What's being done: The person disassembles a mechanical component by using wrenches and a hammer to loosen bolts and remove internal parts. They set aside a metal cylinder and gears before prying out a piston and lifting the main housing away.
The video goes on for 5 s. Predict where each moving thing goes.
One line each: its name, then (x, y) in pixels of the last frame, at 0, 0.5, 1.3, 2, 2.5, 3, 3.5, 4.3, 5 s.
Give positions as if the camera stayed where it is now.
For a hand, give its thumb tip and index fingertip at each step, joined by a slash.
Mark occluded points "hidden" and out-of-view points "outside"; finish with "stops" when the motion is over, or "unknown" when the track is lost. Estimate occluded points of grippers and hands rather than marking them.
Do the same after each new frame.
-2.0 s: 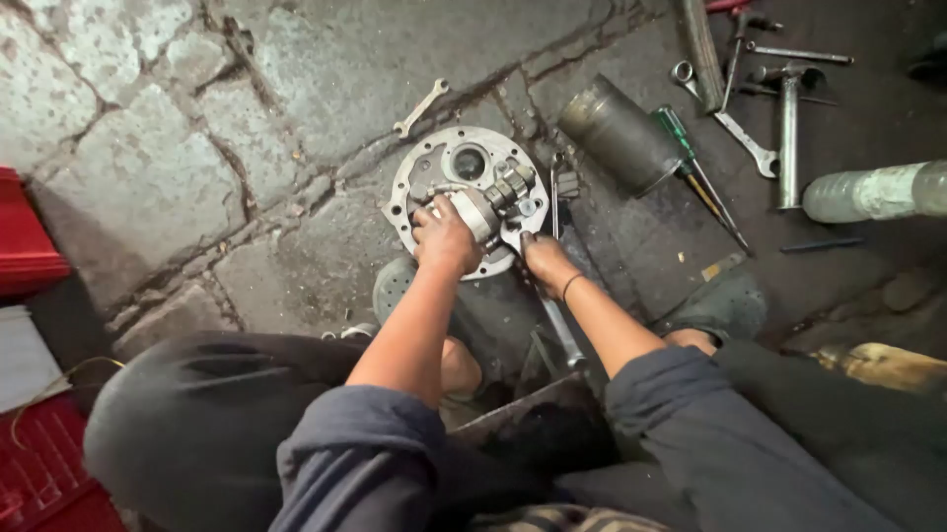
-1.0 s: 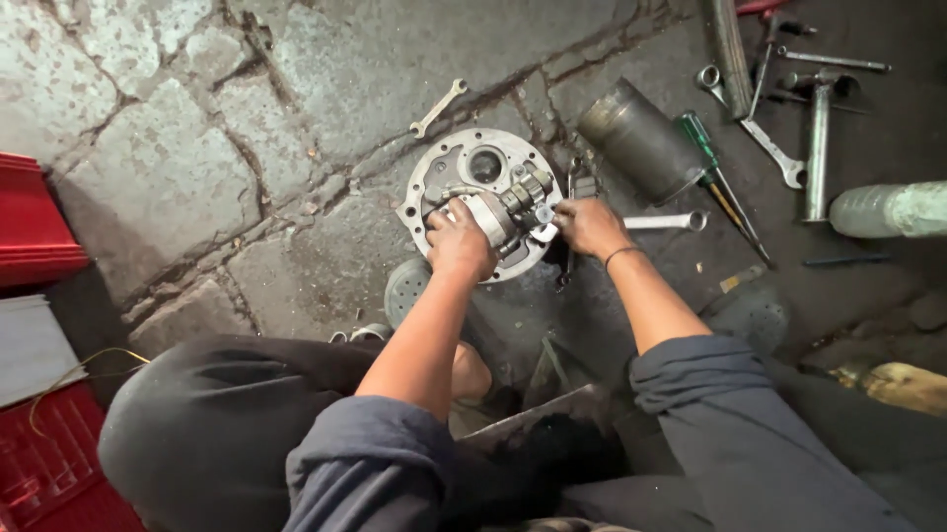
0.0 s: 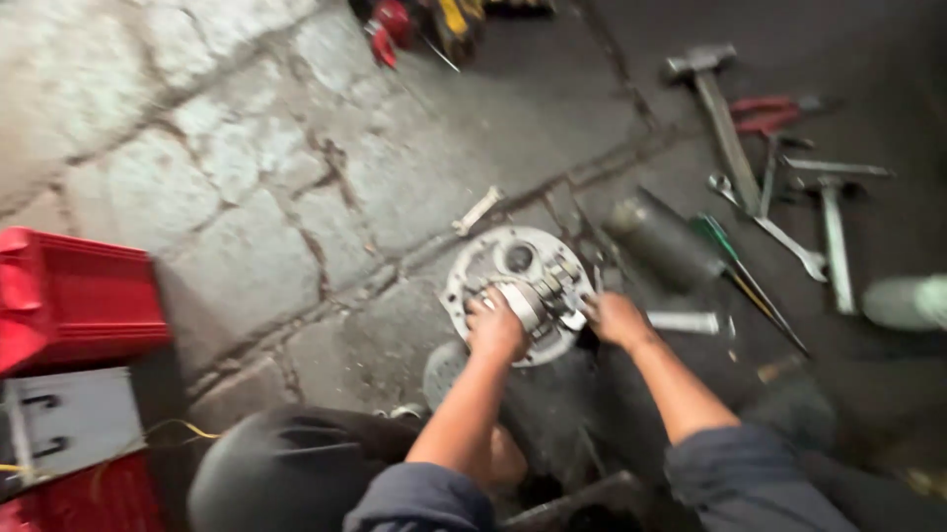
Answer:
large silver combination wrench: (648, 321) (595, 389) (642, 318) (605, 394) (637, 350) (585, 395) (585, 396) (618, 388) (631, 349)
right hand: (583, 312)/(584, 301) (567, 328)/(568, 332) (579, 310)/(582, 308) (569, 334)/(570, 344) (581, 326)/(579, 321) (563, 333)/(559, 344) (568, 342)/(560, 354) (577, 358)/(573, 368) (583, 320)/(578, 315)

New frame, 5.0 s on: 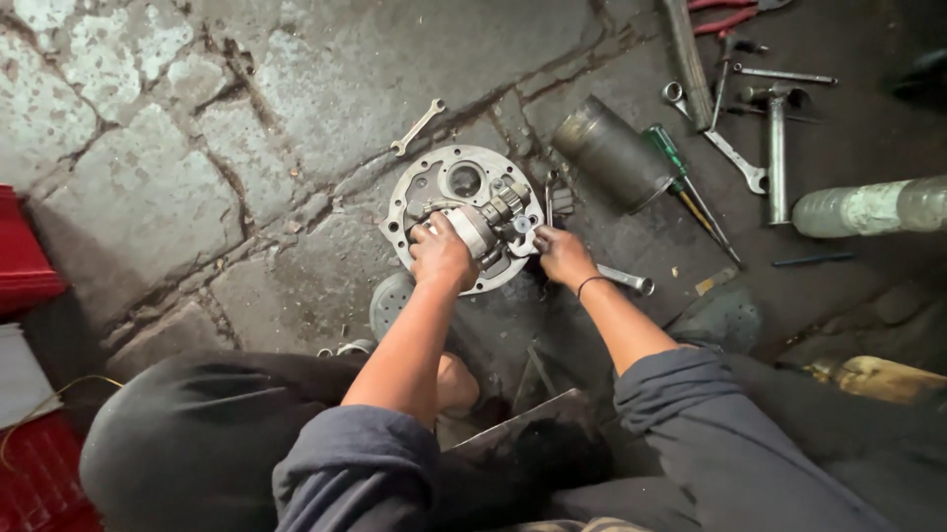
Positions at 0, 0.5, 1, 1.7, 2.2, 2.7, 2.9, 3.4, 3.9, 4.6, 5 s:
large silver combination wrench: (584, 267) (533, 317) (595, 247) (550, 314) (598, 231) (535, 314) (529, 317) (595, 243) (555, 316) (548, 319) (597, 266)
right hand: (537, 241)/(532, 236) (509, 263)/(505, 275) (535, 235)/(536, 232) (519, 264)/(521, 262) (532, 230)/(532, 224) (515, 254)/(511, 256) (512, 256)/(504, 262) (534, 232)/(536, 230) (525, 264)/(521, 258) (514, 263)/(512, 275) (529, 250)/(537, 245)

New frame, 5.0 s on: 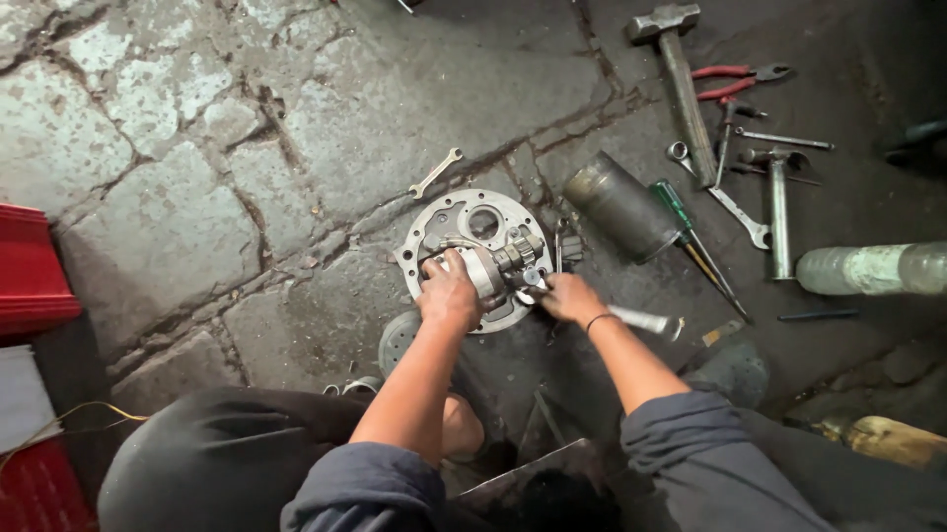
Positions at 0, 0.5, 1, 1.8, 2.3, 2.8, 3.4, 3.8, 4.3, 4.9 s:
large silver combination wrench: (599, 310) (583, 330) (570, 357) (533, 359) (585, 321) (549, 357) (562, 350) (593, 288) (536, 361) (590, 295)
right hand: (534, 292)/(540, 288) (521, 297)/(528, 297) (526, 314)/(528, 315) (516, 298)/(513, 303) (535, 293)/(537, 293) (520, 297)/(521, 305) (512, 318)/(516, 320) (535, 277)/(537, 275) (513, 307)/(508, 313) (532, 280)/(534, 280)

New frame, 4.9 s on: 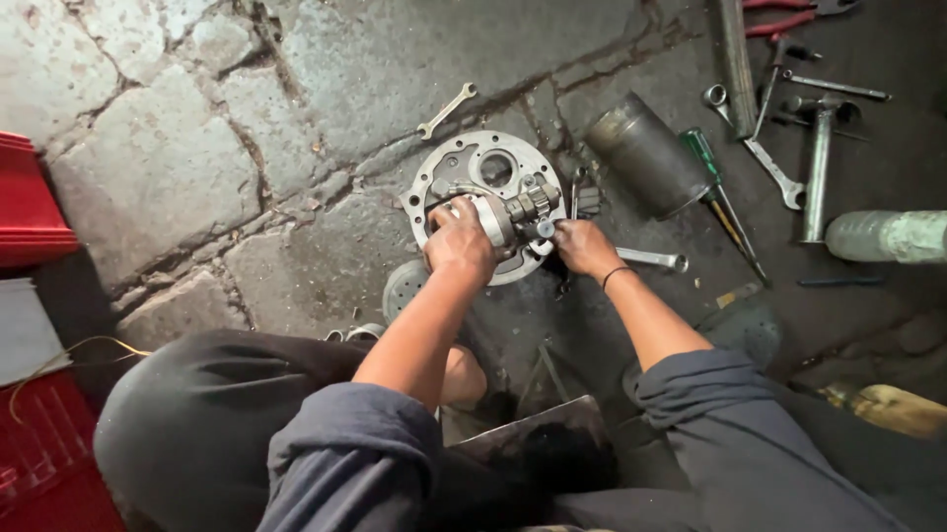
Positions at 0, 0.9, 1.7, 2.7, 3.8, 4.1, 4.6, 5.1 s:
large silver combination wrench: (611, 254) (607, 258) (609, 260) (574, 296) (601, 261) (582, 295) (582, 301) (588, 281)
left hand: (510, 256)/(450, 199) (506, 256)/(445, 196) (509, 257)/(447, 199) (504, 256)/(446, 201) (507, 258)/(444, 199) (504, 255)/(443, 198) (491, 253)/(441, 196) (496, 255)/(447, 198)
right hand: (551, 236)/(553, 235) (547, 235)/(553, 239) (553, 240)/(553, 238) (533, 249)/(533, 248) (544, 241)/(552, 240) (549, 256)/(546, 251) (542, 260)/(543, 263) (540, 247)/(541, 245)

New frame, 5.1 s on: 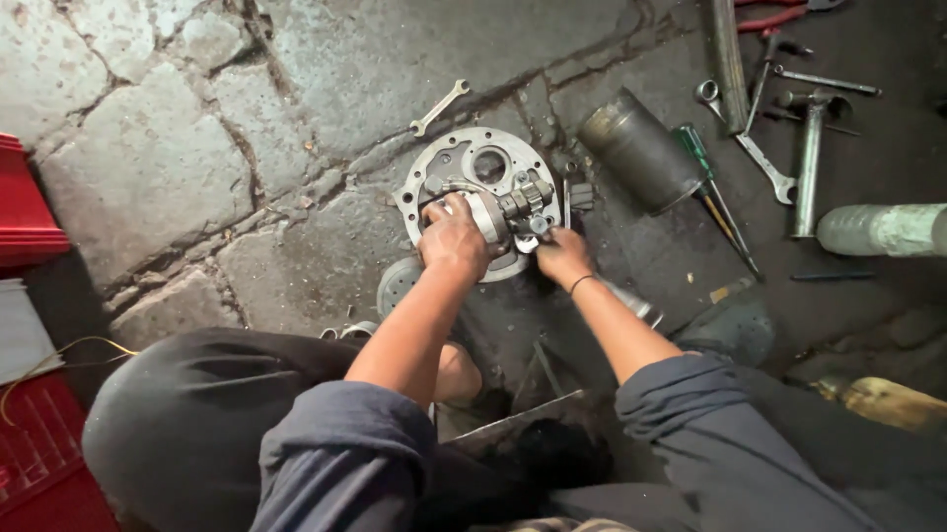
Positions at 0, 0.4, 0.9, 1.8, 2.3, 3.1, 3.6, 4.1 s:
large silver combination wrench: (587, 281) (545, 311) (570, 310) (552, 307) (586, 285) (568, 306) (604, 250) (562, 300)
left hand: (496, 254)/(447, 196) (481, 266)/(443, 199) (501, 255)/(442, 197) (494, 254)/(442, 193) (480, 245)/(443, 194) (479, 251)/(444, 193) (507, 245)/(445, 190) (483, 250)/(447, 195)
right hand: (539, 246)/(540, 244) (526, 246)/(519, 253) (534, 266)/(539, 267) (531, 245)/(525, 256) (541, 247)/(547, 254) (530, 263)/(532, 269) (547, 232)/(552, 231) (534, 248)/(531, 251)

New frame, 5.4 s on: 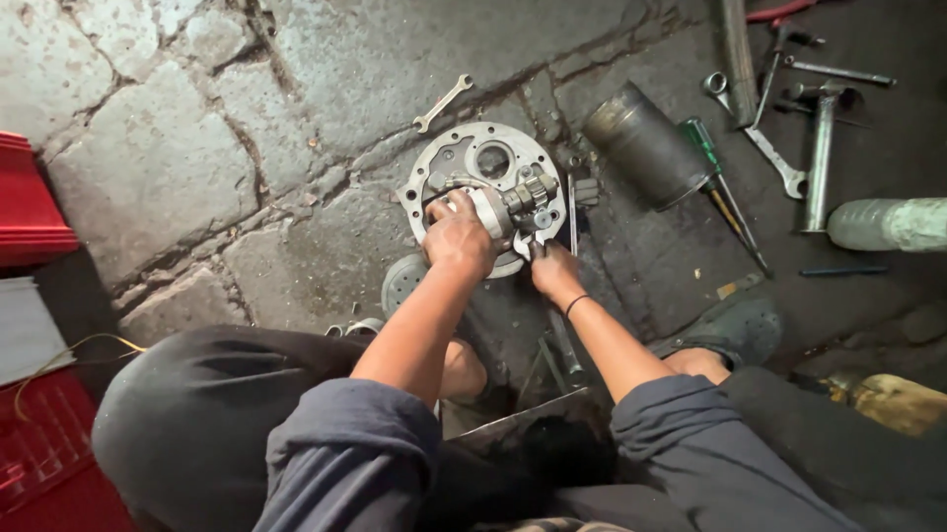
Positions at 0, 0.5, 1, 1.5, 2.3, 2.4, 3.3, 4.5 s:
large silver combination wrench: (550, 309) (566, 297) (557, 303) (537, 310) (573, 323) (582, 307) (629, 245) (619, 244)
left hand: (507, 244)/(444, 193) (507, 247)/(443, 191) (506, 249)/(446, 197) (505, 246)/(445, 192) (487, 183)/(442, 200) (486, 186)/(441, 203) (485, 186)/(442, 206) (488, 152)/(441, 168)
right hand: (535, 241)/(540, 244) (539, 234)/(542, 238) (529, 262)/(531, 280) (531, 261)/(527, 272) (539, 288)/(543, 304) (555, 275)/(559, 293) (564, 244)/(578, 242) (556, 219)/(560, 222)

